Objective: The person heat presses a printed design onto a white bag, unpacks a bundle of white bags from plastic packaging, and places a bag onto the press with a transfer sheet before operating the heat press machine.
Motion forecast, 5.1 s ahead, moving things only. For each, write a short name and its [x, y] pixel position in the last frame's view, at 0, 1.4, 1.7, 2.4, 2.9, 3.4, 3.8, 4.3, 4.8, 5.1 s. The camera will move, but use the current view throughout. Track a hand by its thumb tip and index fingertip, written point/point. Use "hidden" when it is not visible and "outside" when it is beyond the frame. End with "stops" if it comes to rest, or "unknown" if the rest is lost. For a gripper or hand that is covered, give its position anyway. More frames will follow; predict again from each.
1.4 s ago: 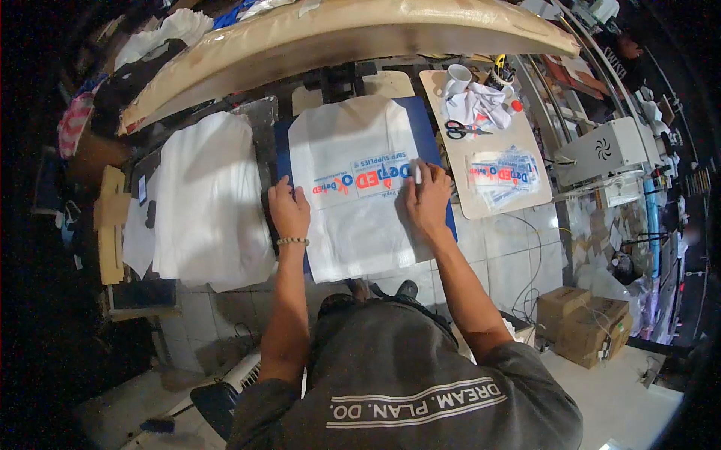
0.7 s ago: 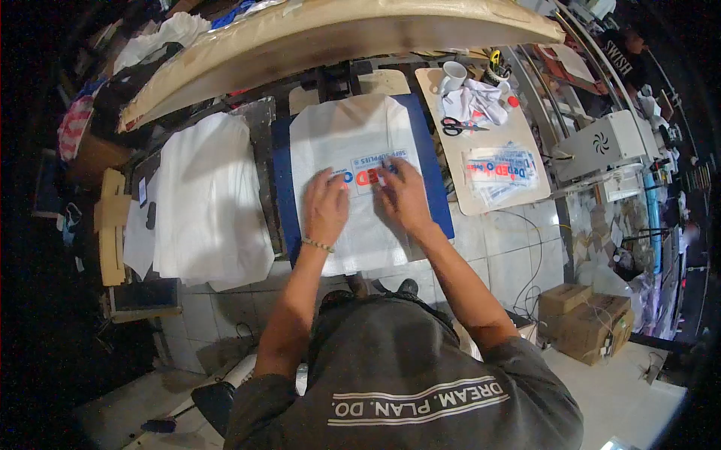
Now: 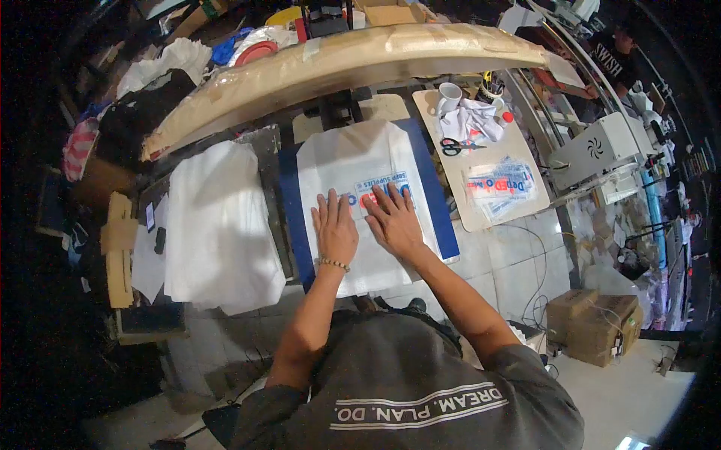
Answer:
transfer sheet with blue and red logo: [363, 197] [367, 202] [370, 199] [362, 199] [379, 209] [412, 229] hidden hidden hidden hidden
red heat press upper platen with lever handle: [344, 64] [344, 64] [344, 64] [344, 64] [344, 64] [355, 131] [367, 205] [362, 210] [361, 204] [358, 202]
left hand: [348, 214]/[344, 197] [341, 238]/[329, 220] [360, 223]/[350, 205] [358, 223]/[343, 204] [515, 245]/[529, 195] unknown
right hand: [369, 218]/[368, 197] [422, 223]/[421, 207] [382, 226]/[380, 203] unknown

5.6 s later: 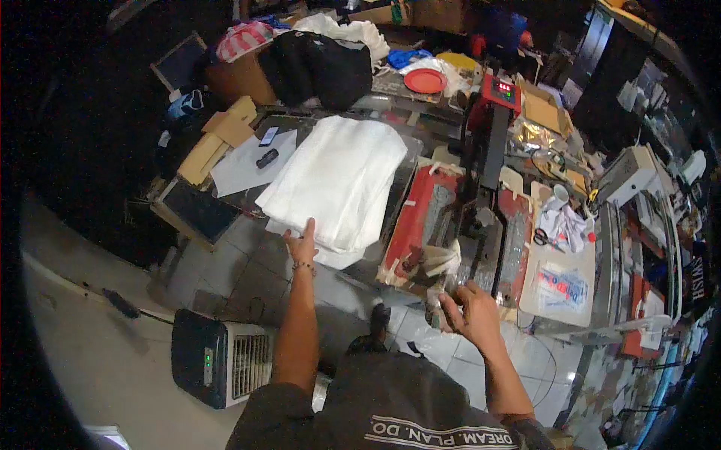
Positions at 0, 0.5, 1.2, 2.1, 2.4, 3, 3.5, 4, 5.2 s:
left hand: [310, 222]/[290, 232] [350, 279]/[336, 262] [491, 305]/[492, 285] [487, 296]/[484, 285] [488, 296]/[485, 284] [476, 218]/[466, 197] [480, 219]/[470, 204] [482, 220]/[469, 206] [466, 206]/[456, 190]
right hand: [444, 298]/[457, 301] [446, 299]/[455, 302] [436, 326]/[455, 310] [430, 333]/[458, 318] stops

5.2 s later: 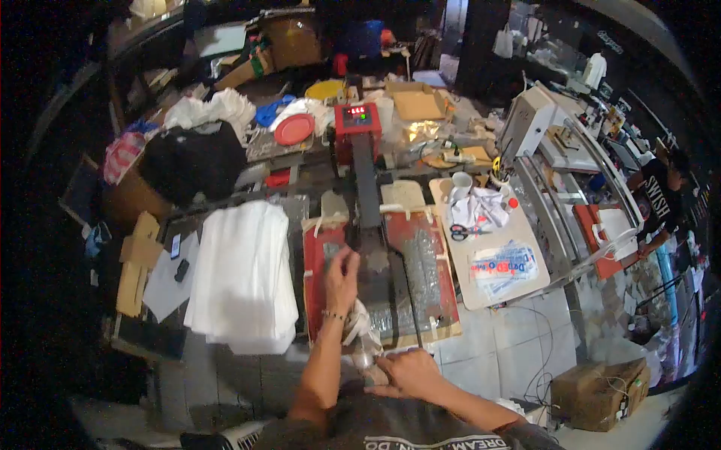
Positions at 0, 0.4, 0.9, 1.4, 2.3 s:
left hand: [355, 259]/[340, 247] [340, 268]/[326, 249] [340, 267]/[326, 248] [339, 266]/[326, 248] [378, 260]/[357, 249]

